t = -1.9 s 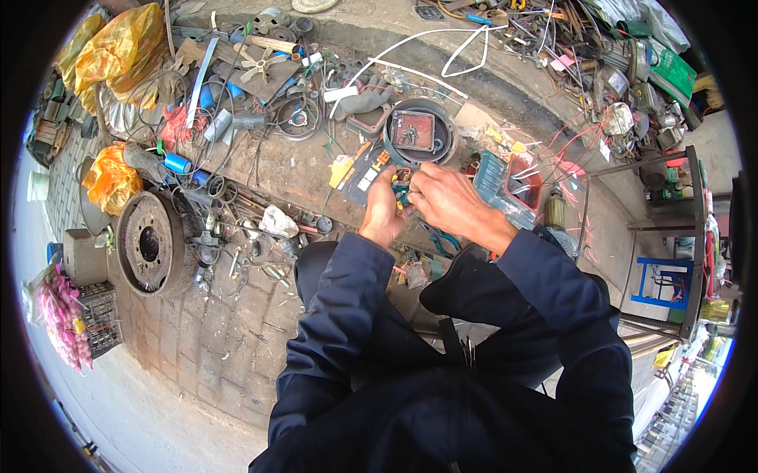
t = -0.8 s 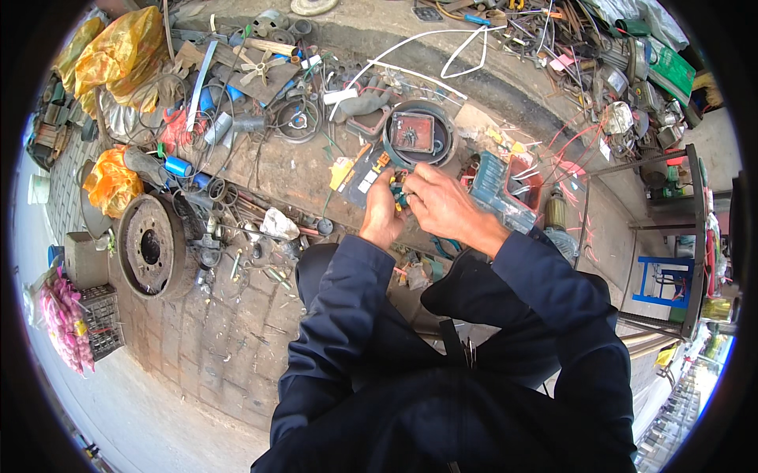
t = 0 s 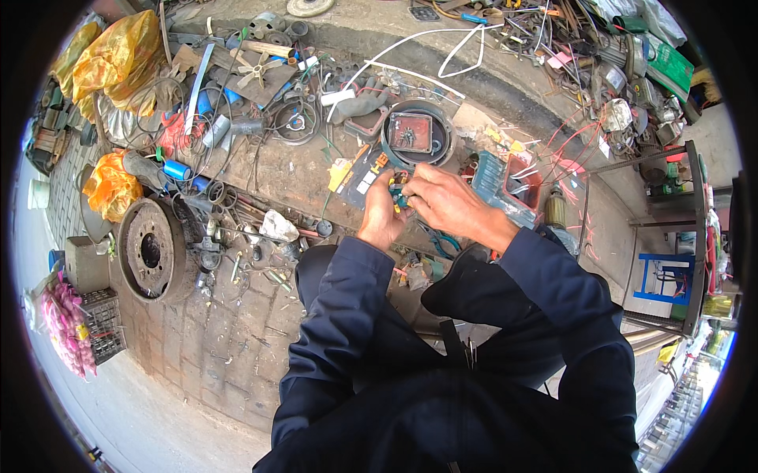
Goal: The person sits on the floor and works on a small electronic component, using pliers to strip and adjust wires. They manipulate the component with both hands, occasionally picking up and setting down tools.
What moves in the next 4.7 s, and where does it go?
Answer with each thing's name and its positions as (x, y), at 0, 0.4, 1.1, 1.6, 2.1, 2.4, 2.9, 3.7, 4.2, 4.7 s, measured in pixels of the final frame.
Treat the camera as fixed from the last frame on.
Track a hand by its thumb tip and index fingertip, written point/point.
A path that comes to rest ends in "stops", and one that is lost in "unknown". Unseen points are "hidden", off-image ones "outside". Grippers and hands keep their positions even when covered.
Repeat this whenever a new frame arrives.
green terminal block with yellow wire ends: (399, 193) (399, 193) (400, 193) (400, 193) (401, 192) (382, 187) (353, 185) (383, 184) (387, 185) (351, 182)
left hand: (390, 169)/(404, 171) (390, 169)/(405, 171) (390, 171)/(405, 172) (390, 169)/(405, 171) (388, 171)/(404, 172) (362, 163)/(380, 165) (334, 168)/(356, 164) (366, 159)/(384, 162) (370, 159)/(389, 163) (328, 167)/(346, 162)
right hand: (413, 202)/(413, 194) (414, 201)/(415, 192) (415, 201)/(416, 191) (418, 201)/(416, 191) (414, 195)/(419, 190) (422, 175)/(423, 173) (416, 202)/(419, 197) (398, 190)/(399, 183) (400, 182)/(400, 179) (413, 188)/(417, 191)

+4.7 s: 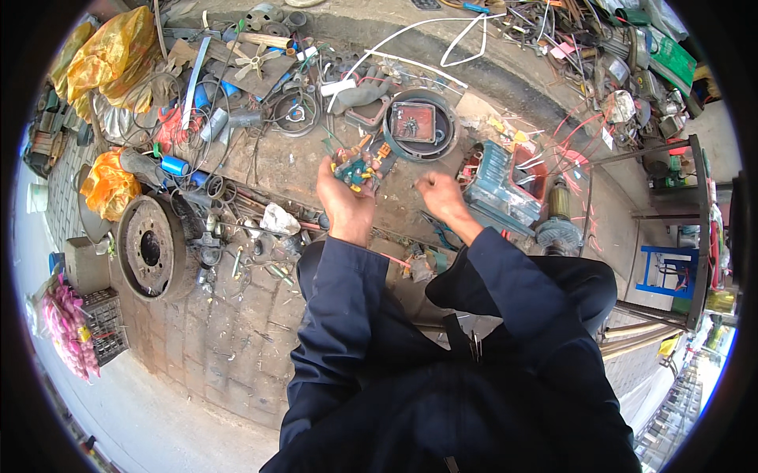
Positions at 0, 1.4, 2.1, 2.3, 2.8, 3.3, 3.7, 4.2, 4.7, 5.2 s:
green terminal block with yellow wire ends: (354, 173) (387, 169) (382, 172) (383, 172) (383, 172) (399, 175) (405, 172) stops
teal-handled needle-nose pliers: (437, 226) (437, 226) (437, 226) (436, 223) (438, 234) (418, 253) (418, 244) (416, 240) stops
left hand: (329, 158)/(348, 153) (366, 148)/(386, 148) (359, 149)/(379, 149) (356, 151)/(379, 148) (360, 152)/(379, 150) (374, 157)/(391, 154) (384, 156)/(400, 155) stops
right hand: (417, 179)/(421, 182) (393, 170)/(404, 170) (430, 164)/(437, 170) (437, 229)/(446, 217) (433, 245)/(437, 247) (411, 271)/(397, 275) (415, 263)/(398, 266) (411, 257)/(395, 260) stops

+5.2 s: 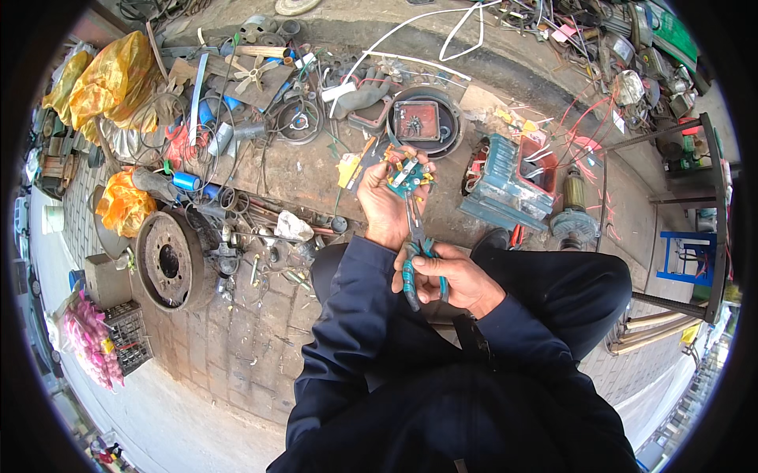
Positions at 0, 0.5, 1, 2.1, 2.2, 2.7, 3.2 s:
green terminal block with yellow wire ends: (407, 179) (411, 179) (418, 202) (406, 180) stops
teal-handled needle-nose pliers: (418, 240) (420, 240) (423, 262) (449, 251) (429, 259) (407, 243) (413, 239)
left hand: (384, 163)/(401, 160) (385, 159)/(409, 161) (404, 169)/(429, 184) (391, 153)/(408, 157) stops
right hand: (415, 258)/(399, 264) (417, 256)/(405, 265) (410, 288)/(410, 290) (443, 270)/(439, 279) (426, 277)/(415, 284) (401, 264)/(389, 268) (407, 254)/(398, 262)

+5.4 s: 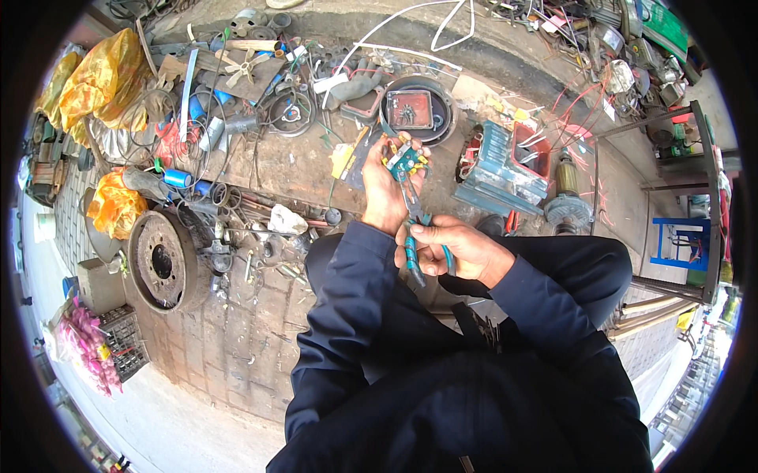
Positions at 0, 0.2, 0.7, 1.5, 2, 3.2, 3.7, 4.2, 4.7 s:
green terminal block with yellow wire ends: (404, 162) (405, 161) (431, 198) (406, 163) (406, 161) (405, 164) (431, 201) (420, 174) (412, 165)
teal-handled needle-nose pliers: (416, 215) (419, 213) (448, 237) (433, 223) (417, 222) (416, 227) (455, 231) (468, 209) (429, 216)
left hand: (384, 138)/(404, 139) (385, 139)/(404, 140) (436, 175)/(445, 189) (392, 138)/(409, 141) (390, 135)/(410, 141) (382, 138)/(407, 141) (433, 185)/(439, 193) (411, 147)/(426, 155) (391, 140)/(420, 144)
right hand: (415, 227)/(401, 241) (415, 224)/(404, 238) (449, 266)/(457, 268) (431, 236)/(417, 254) (417, 231)/(399, 249) (417, 227)/(406, 250) (452, 251)/(461, 259) (465, 222)/(474, 222) (424, 225)/(408, 233)

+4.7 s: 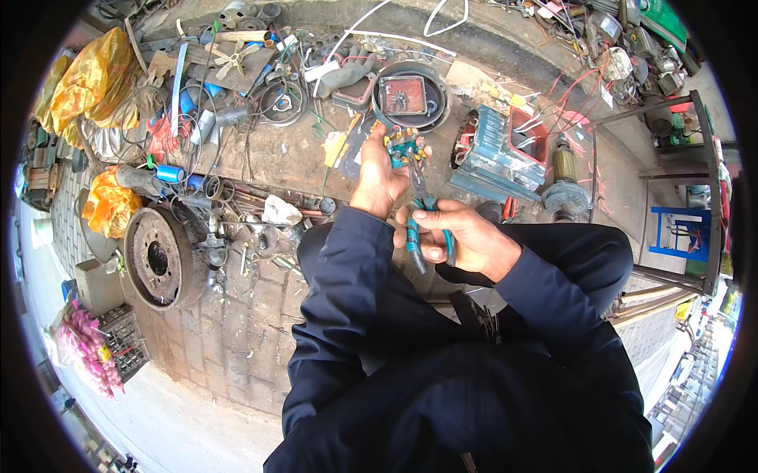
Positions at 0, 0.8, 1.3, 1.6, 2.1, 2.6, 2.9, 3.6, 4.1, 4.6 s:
green terminal block with yellow wire ends: (405, 151) (406, 152) (419, 147) (430, 152) (440, 167) (444, 170) (443, 154) (436, 142) (436, 158) (436, 156)
teal-handled needle-nose pliers: (423, 202) (413, 203) (441, 197) (458, 205) (452, 210) (455, 213) (459, 190) (454, 183) (460, 188) (465, 183)
left hand: (383, 126)/(414, 130) (388, 122)/(417, 129) (392, 113)/(427, 121) (411, 110)/(444, 131) (433, 125)/(454, 150) (442, 129)/(463, 157) (422, 118)/(453, 134) (416, 131)/(442, 123) (420, 132)/(446, 141) (423, 135)/(445, 134)
right hand: (418, 212)/(401, 220) (410, 210)/(394, 224) (451, 187)/(430, 213) (469, 190)/(455, 216) (470, 201)/(457, 230) (471, 201)/(460, 231) (477, 180)/(460, 207) (474, 166)/(452, 205) (479, 172)/(450, 205) (486, 169)/(465, 206)

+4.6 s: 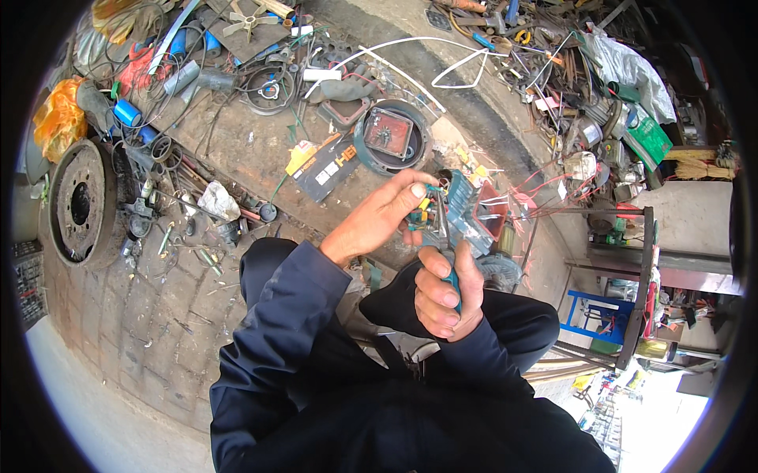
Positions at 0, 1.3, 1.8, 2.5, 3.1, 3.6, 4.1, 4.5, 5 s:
green terminal block with yellow wire ends: (422, 209) (411, 214) (413, 214) (416, 210) (413, 212) (426, 199) (423, 184) (429, 186) (432, 187)
teal-handled needle-nose pliers: (447, 245) (435, 257) (434, 255) (434, 250) (431, 245) (412, 259) (422, 229) (426, 221) (429, 224)
left hand: (421, 187)/(435, 191) (412, 195)/(423, 194) (413, 195)/(424, 193) (416, 193)/(428, 191) (413, 196)/(425, 191) (421, 187)/(432, 172) (418, 182)/(425, 159) (429, 189)/(433, 160) (431, 193)/(435, 162)
right hand: (467, 237)/(443, 266) (448, 243)/(427, 271) (444, 247)/(424, 268) (442, 248)/(423, 265) (435, 247)/(416, 261) (424, 248)/(396, 259) (427, 236)/(395, 247) (434, 225)/(409, 229) (437, 225)/(411, 239)

